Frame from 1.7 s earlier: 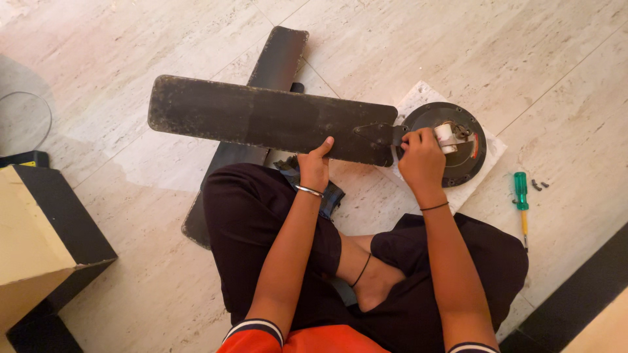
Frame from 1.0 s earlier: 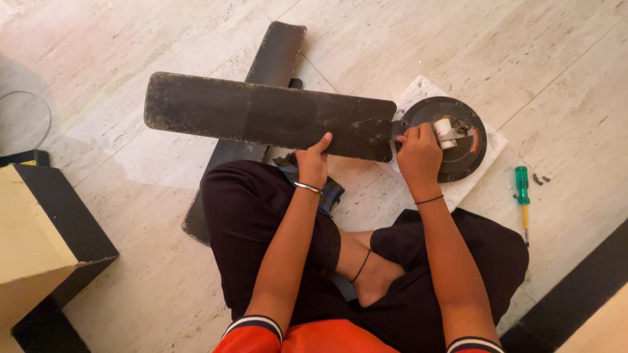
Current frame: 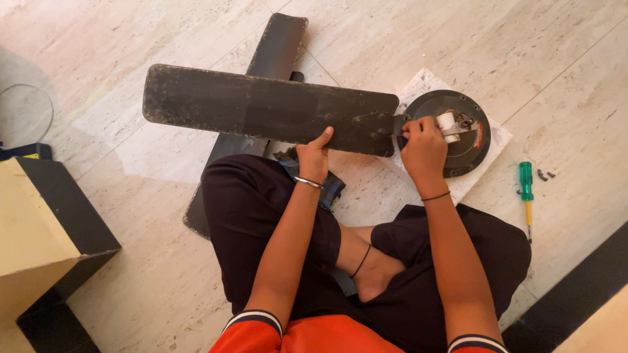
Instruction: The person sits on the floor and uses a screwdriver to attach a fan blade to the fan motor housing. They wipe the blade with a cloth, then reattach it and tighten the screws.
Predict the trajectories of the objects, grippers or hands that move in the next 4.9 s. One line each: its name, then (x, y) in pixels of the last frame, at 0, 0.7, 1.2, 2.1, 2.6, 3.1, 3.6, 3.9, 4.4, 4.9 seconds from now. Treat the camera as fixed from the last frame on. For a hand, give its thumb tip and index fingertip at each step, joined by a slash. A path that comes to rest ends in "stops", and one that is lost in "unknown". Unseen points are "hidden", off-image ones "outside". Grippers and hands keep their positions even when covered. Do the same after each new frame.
dark fan blade with worn edges: (272, 110) (272, 109) (282, 107) (281, 107) (288, 116) (292, 126) (288, 127) (285, 123) (290, 118) (293, 121)
green-handled screwdriver: (527, 195) (527, 195) (527, 195) (527, 195) (531, 192) (537, 189) (580, 175) (492, 155) (471, 143) (463, 136)
left hand: (329, 130)/(316, 117) (331, 131)/(316, 117) (331, 131)/(315, 115) (331, 132)/(316, 117) (326, 135)/(320, 129) (325, 137)/(323, 134) (326, 139)/(323, 136) (327, 138)/(320, 137) (329, 136)/(324, 136) (330, 137)/(329, 138)
right hand: (405, 132)/(406, 132) (405, 129)/(408, 131) (404, 126)/(412, 125) (498, 147)/(496, 144) (519, 194)/(539, 203) (536, 199)/(544, 198) (568, 172)/(595, 175) (474, 153)/(499, 150) (449, 141)/(475, 136) (440, 140)/(467, 128)

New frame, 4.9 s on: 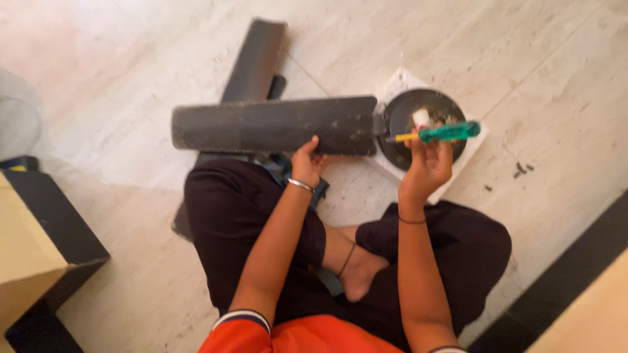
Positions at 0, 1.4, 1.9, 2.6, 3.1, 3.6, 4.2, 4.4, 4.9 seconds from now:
green-handled screwdriver: (434, 133) (451, 130) (431, 123) (431, 120) (422, 122) (413, 121) (409, 119) (412, 113) (404, 113)
left hand: (315, 139)/(315, 140) (346, 160)/(346, 163) (362, 175)/(362, 177) (366, 177)/(366, 180) (369, 178)/(362, 188) (419, 137)/(405, 121) (429, 94)/(414, 126) (437, 93)/(414, 121) (431, 96)/(411, 122)
right hand: (415, 138)/(439, 125) (430, 135)/(453, 120) (421, 131)/(438, 117) (427, 130)/(437, 114) (418, 128)/(419, 121) (404, 136)/(406, 128) (387, 147)/(392, 140) (394, 137)/(403, 124) (394, 128)/(396, 128)

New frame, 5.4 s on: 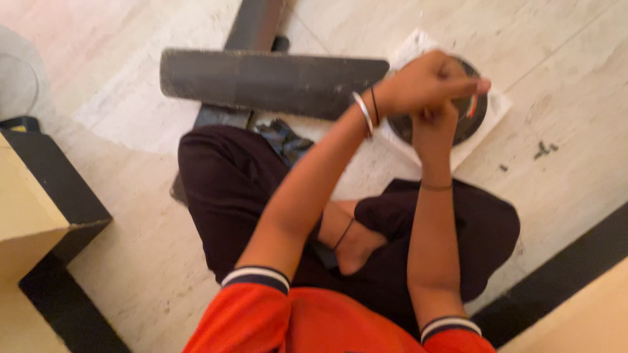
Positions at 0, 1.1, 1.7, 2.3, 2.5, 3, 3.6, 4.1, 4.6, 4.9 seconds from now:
green-handled screwdriver: hidden hidden hidden hidden hidden (447, 64) hidden hidden hidden (446, 81)
left hand: (485, 85)/(437, 100) (468, 71)/(470, 70) (474, 83)/(475, 68) (497, 65)/(458, 81) (501, 71)/(460, 83) (489, 72)/(482, 71) (499, 82)/(478, 86) (497, 94)/(459, 92) (493, 102)/(444, 96) (480, 75)/(461, 88)
right hand: (413, 98)/(422, 92) (424, 87)/(433, 91) (425, 90)/(435, 92) (427, 94)/(437, 94) (423, 93)/(436, 89) (428, 98)/(432, 96) (421, 99)/(420, 92) (414, 104)/(420, 105) (410, 103)/(421, 106) (416, 98)/(419, 93)

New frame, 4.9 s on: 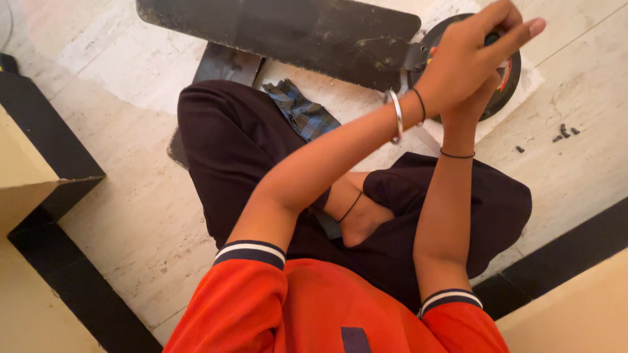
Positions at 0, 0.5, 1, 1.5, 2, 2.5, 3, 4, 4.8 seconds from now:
dark fan blade with worn edges: (281, 25) (281, 25) (281, 25) (281, 25) (281, 25) (281, 25) (275, 13) (282, 3) (282, 3)
green-handled screwdriver: (490, 39) hidden hidden hidden (479, 46) (472, 42) (479, 45) (494, 33) (486, 13)
left hand: (540, 30)/(508, 47) (551, 41)/(507, 43) (556, 54)/(509, 50) (550, 54)/(504, 50) (504, 57)/(510, 14) (411, 70)/(416, 35) (402, 77)/(415, 48) (554, 0)/(505, 46) (548, 2)/(493, 25)
right hand: (448, 60)/(452, 54) (446, 60)/(456, 78) (458, 60)/(458, 80) (456, 60)/(458, 77) (463, 52)/(464, 54) (455, 39)/(463, 28) (459, 39)/(474, 29) (454, 57)/(461, 51) (449, 49)/(458, 48)

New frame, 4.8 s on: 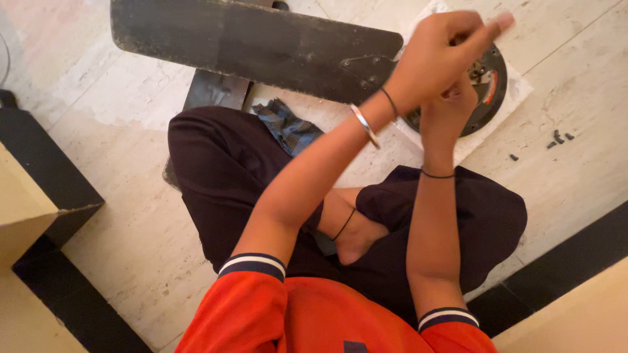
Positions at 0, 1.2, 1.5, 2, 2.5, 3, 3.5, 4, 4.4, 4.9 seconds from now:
green-handled screwdriver: (457, 41) hidden hidden (483, 66) (610, 194) (596, 152) (568, 132) (591, 126) (520, 99) (506, 93)
left hand: (512, 36)/(463, 56) (517, 68)/(457, 60) (518, 88)/(462, 74) (356, 114)/(351, 97) (326, 81)/(329, 98) (306, 71)/(328, 85) (310, 72)/(334, 88) (349, 85)/(356, 103) (324, 76)/(331, 93) (323, 82)/(331, 98)
right hand: (426, 73)/(435, 71) (426, 71)/(429, 70) (424, 80)/(428, 75) (453, 67)/(474, 52) outside (580, 151)/(580, 156) (564, 136)/(567, 141) (594, 121)/(588, 124) (508, 100)/(509, 98) (492, 95)/(490, 93)

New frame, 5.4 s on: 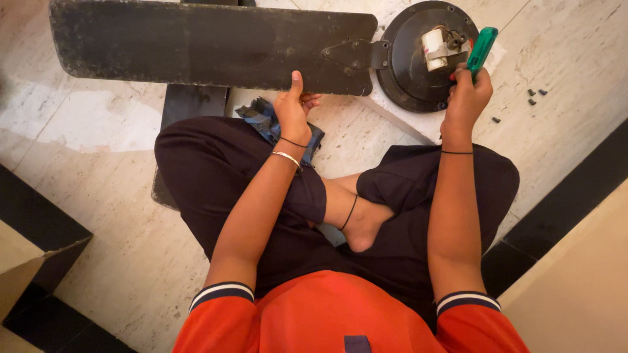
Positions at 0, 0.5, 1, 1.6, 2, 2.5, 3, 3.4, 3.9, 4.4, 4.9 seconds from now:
dark fan blade with worn edges: (218, 46) (219, 44) (200, 43) stops
green-handled screwdriver: (474, 67) (504, 56) (370, 104) (570, 89) (559, 83) (562, 82) (564, 67) (546, 67) (549, 58) (552, 55) (557, 51)
left hand: (295, 74)/(306, 90) (309, 82)/(317, 98) (358, 107)/(361, 103) (383, 42)/(391, 42) (384, 41)/(387, 42) (396, 17)/(398, 18) outside/(393, 4) outside (398, 8)/(404, 4) (390, 32)/(410, 8) (385, 30)/(396, 12)
right hand: (461, 70)/(459, 67) (475, 50)/(479, 50) (369, 109)/(370, 93) (524, 78)/(546, 81) (520, 75)/(539, 78) (525, 62)/(548, 74) (522, 51)/(556, 59) (508, 48)/(542, 57) (510, 44)/(540, 53) (515, 44)/(538, 52) (519, 42)/(543, 49)

